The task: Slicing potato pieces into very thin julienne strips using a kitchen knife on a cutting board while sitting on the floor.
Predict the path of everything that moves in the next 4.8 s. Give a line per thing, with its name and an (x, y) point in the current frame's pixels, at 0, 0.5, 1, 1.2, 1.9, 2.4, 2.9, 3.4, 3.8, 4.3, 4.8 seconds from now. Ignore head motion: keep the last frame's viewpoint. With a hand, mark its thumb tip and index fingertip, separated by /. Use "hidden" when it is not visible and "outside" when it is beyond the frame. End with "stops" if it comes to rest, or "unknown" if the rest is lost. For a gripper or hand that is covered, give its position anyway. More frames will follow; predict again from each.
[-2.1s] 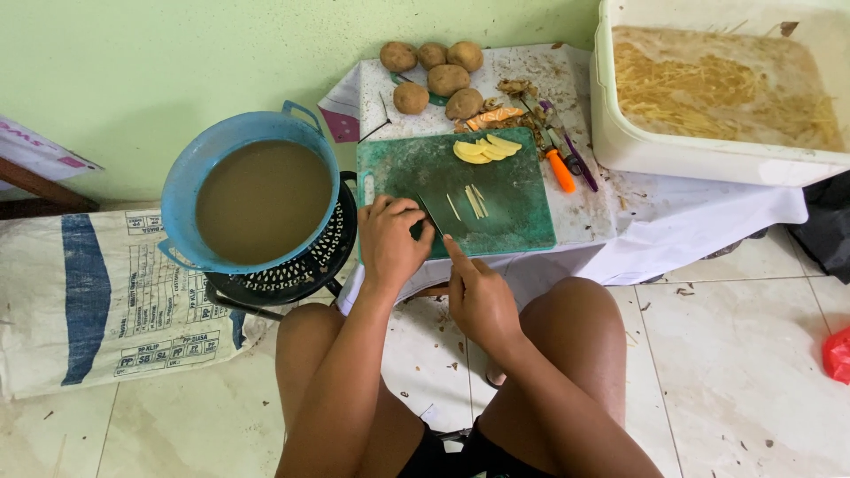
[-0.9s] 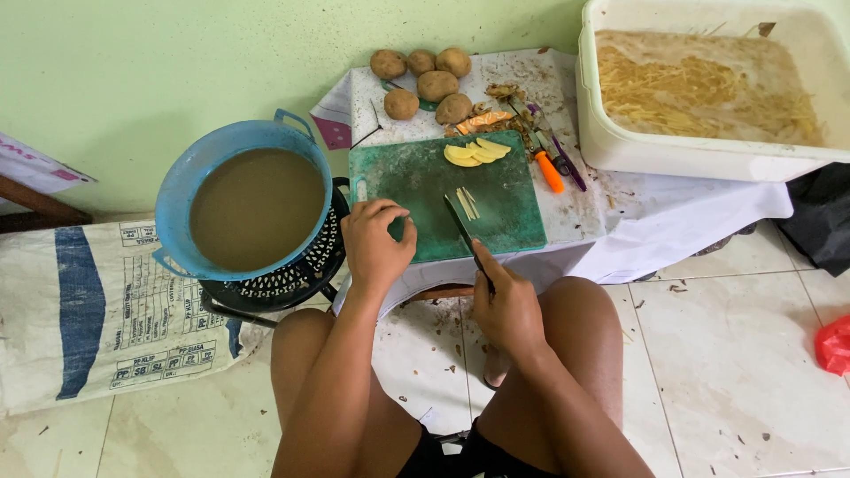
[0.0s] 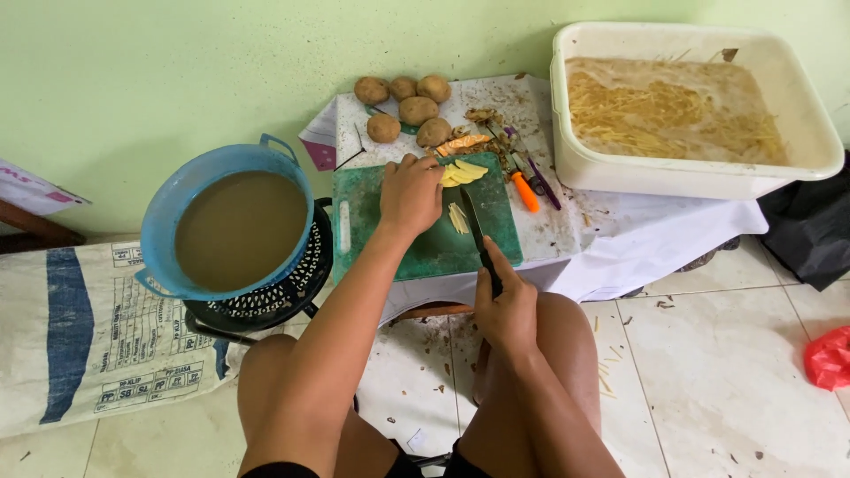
black-handled kitchen knife: (479, 236) (475, 240) (442, 252) (437, 256) (427, 261) stops
peeled potato slice: (442, 179) (440, 180) (408, 238) (408, 239) stops
left hand: (439, 183)/(443, 174) (434, 183)/(437, 179) (400, 243)/(406, 241) stops
right hand: (490, 273)/(487, 240) (485, 273)/(480, 240) (459, 283)/(449, 250) (454, 287)/(441, 254) (444, 298)/(431, 263) (443, 300)/(427, 264) (440, 295)/(425, 260) (447, 299)/(434, 265) (443, 293)/(430, 259) stops

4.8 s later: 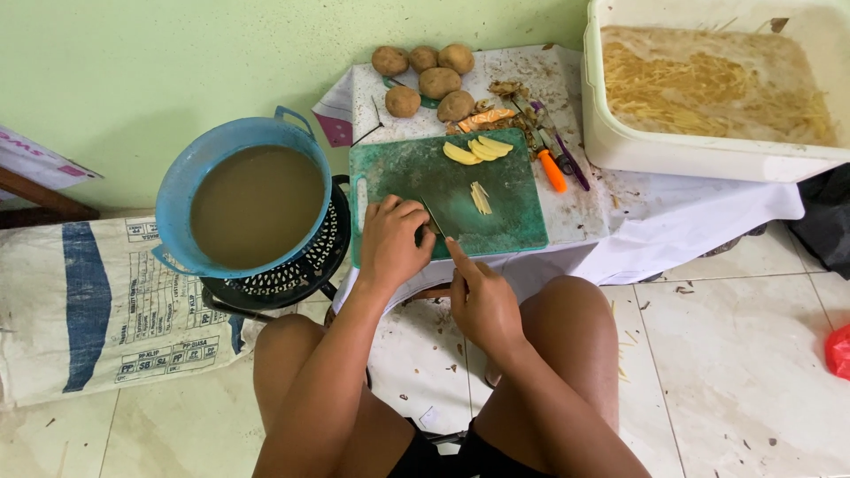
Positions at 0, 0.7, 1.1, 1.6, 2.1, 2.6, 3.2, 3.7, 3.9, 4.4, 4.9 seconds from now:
black-handled kitchen knife: (446, 239) (465, 236) (486, 228) (476, 232) (471, 234) (456, 238) (452, 241) stops
left hand: (426, 229)/(429, 226) (426, 228)/(430, 229) (427, 230)/(429, 228) (444, 226)/(457, 205) (475, 225)/(467, 197) (425, 226)/(424, 222) stops
right hand: (464, 276)/(450, 240) (480, 272)/(467, 237) (504, 264)/(489, 230) (497, 268)/(478, 243) (494, 272)/(473, 245) (473, 273)/(462, 238) (466, 278)/(453, 244) stops

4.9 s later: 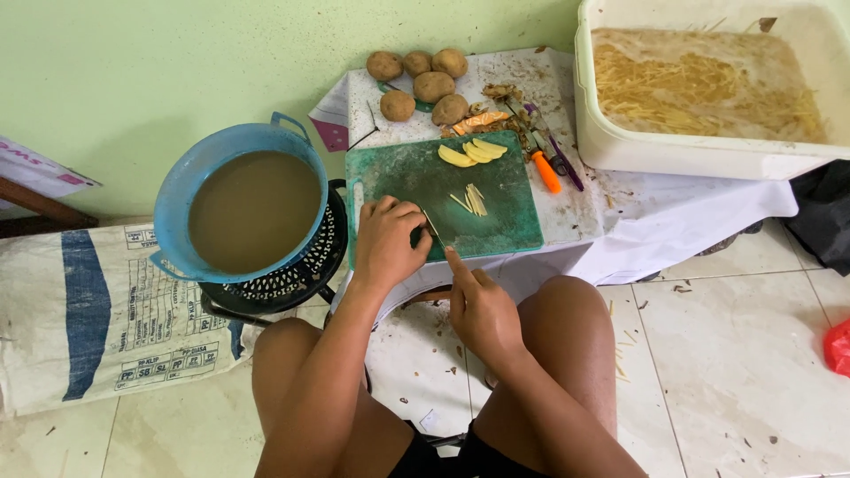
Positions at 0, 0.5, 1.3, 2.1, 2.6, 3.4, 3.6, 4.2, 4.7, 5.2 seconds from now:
black-handled kitchen knife: (445, 247) (444, 245) (445, 247) (444, 247) (443, 245) (471, 229) (469, 231) (465, 235) (446, 241) (439, 242)
left hand: (425, 231)/(424, 227) (424, 230)/(424, 227) (424, 231)/(424, 227) (424, 231)/(425, 228) (424, 232)/(424, 229) (435, 220)/(438, 211) (467, 226)/(459, 213) (467, 219)/(462, 206) (419, 231)/(420, 229) (423, 233)/(422, 225)
right hand: (460, 284)/(447, 249) (459, 282)/(447, 249) (461, 283)/(448, 250) (461, 285)/(446, 250) (460, 282)/(447, 247) (489, 269)/(474, 239) (489, 269)/(471, 242) (479, 270)/(464, 246) (463, 273)/(452, 240) (455, 282)/(443, 247)

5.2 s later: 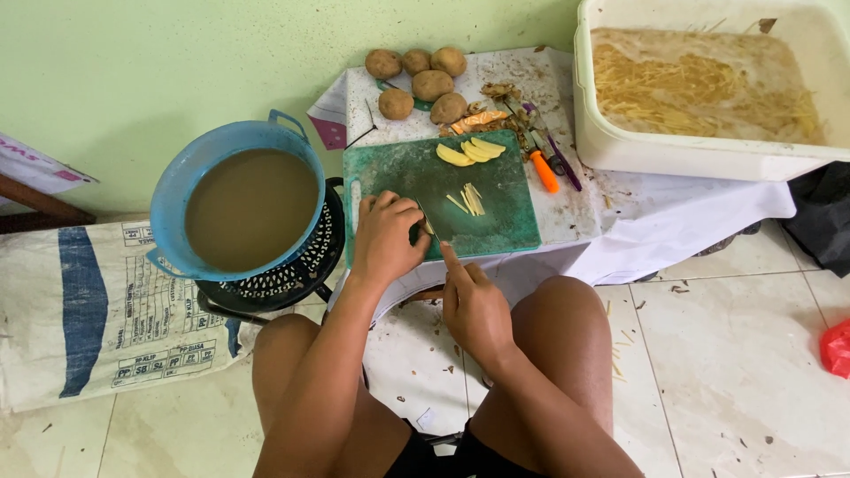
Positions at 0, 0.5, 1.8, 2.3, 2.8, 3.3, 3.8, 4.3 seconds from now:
black-handled kitchen knife: (440, 240) (439, 242) (443, 248) (447, 246) (464, 234) (472, 236) (466, 235) (441, 244)
left hand: (423, 231)/(422, 224) (423, 231)/(423, 221) (422, 232)/(423, 227) (422, 231)/(424, 225) (425, 227)/(428, 218) (473, 228)/(464, 211) (448, 216)/(456, 200) (419, 232)/(422, 228)
right hand: (454, 281)/(443, 246) (453, 281)/(441, 246) (458, 288)/(448, 251) (463, 285)/(451, 249) (481, 272)/(464, 243) (486, 271)/(470, 246) (480, 273)/(467, 240) (455, 279)/(444, 243)

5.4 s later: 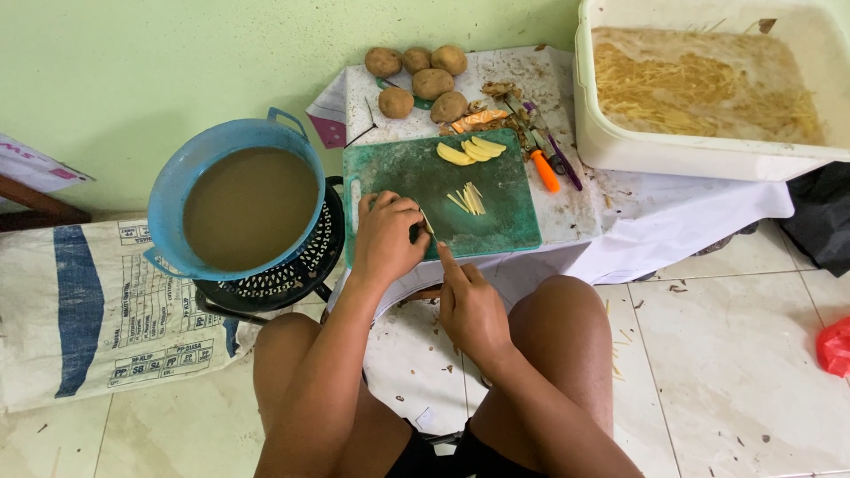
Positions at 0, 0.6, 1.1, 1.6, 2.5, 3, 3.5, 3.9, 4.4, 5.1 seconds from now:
black-handled kitchen knife: (438, 242) (435, 237) (437, 240) (439, 246) (449, 232) (472, 224) (469, 226) (442, 240) (438, 240) (435, 242)
left hand: (423, 232)/(422, 228) (421, 231)/(422, 230) (420, 233)/(422, 230) (420, 231)/(422, 231) (420, 231)/(423, 232) (472, 231)/(467, 214) (465, 217)/(463, 194) (418, 233)/(420, 226) stops
right hand: (451, 282)/(440, 244) (448, 275)/(435, 239) (450, 278)/(439, 242) (454, 287)/(442, 250) (468, 273)/(454, 241) (485, 263)/(472, 239) (481, 266)/(469, 238) (459, 274)/(449, 241) (450, 280)/(441, 242) (448, 284)/(437, 244)

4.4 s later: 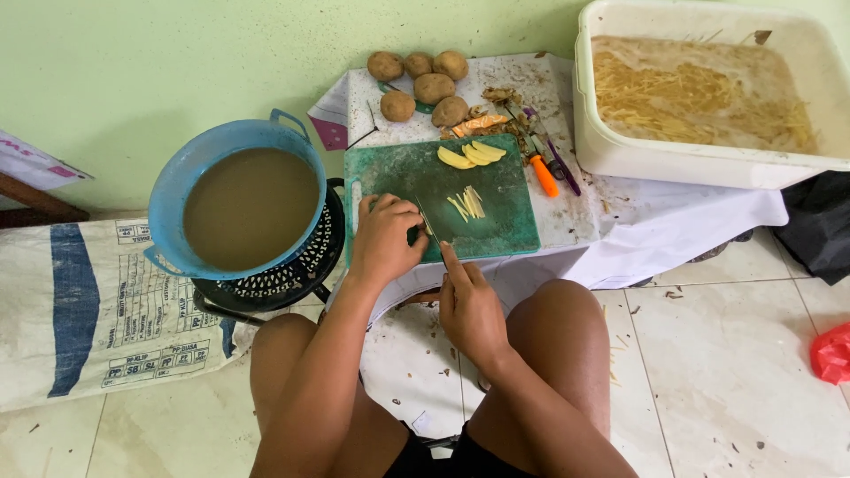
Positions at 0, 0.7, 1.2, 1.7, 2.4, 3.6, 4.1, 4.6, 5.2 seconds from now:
black-handled kitchen knife: (440, 242) (437, 244) (434, 239) (437, 241) (436, 242) (459, 233) (466, 231) (466, 233) (439, 244)
left hand: (423, 235)/(423, 225) (423, 232)/(423, 226) (422, 233)/(423, 229) (422, 232)/(422, 229) (421, 233)/(423, 230) (421, 235)/(423, 233) (456, 232)/(466, 213) (456, 230)/(469, 205) (413, 231)/(415, 220)
right hand: (451, 281)/(443, 244) (449, 285)/(439, 246) (446, 274)/(437, 240) (450, 281)/(441, 243) (449, 280)/(442, 245) (472, 275)/(464, 238) (477, 269)/(465, 241) (476, 270)/(466, 239) (452, 280)/(444, 245)

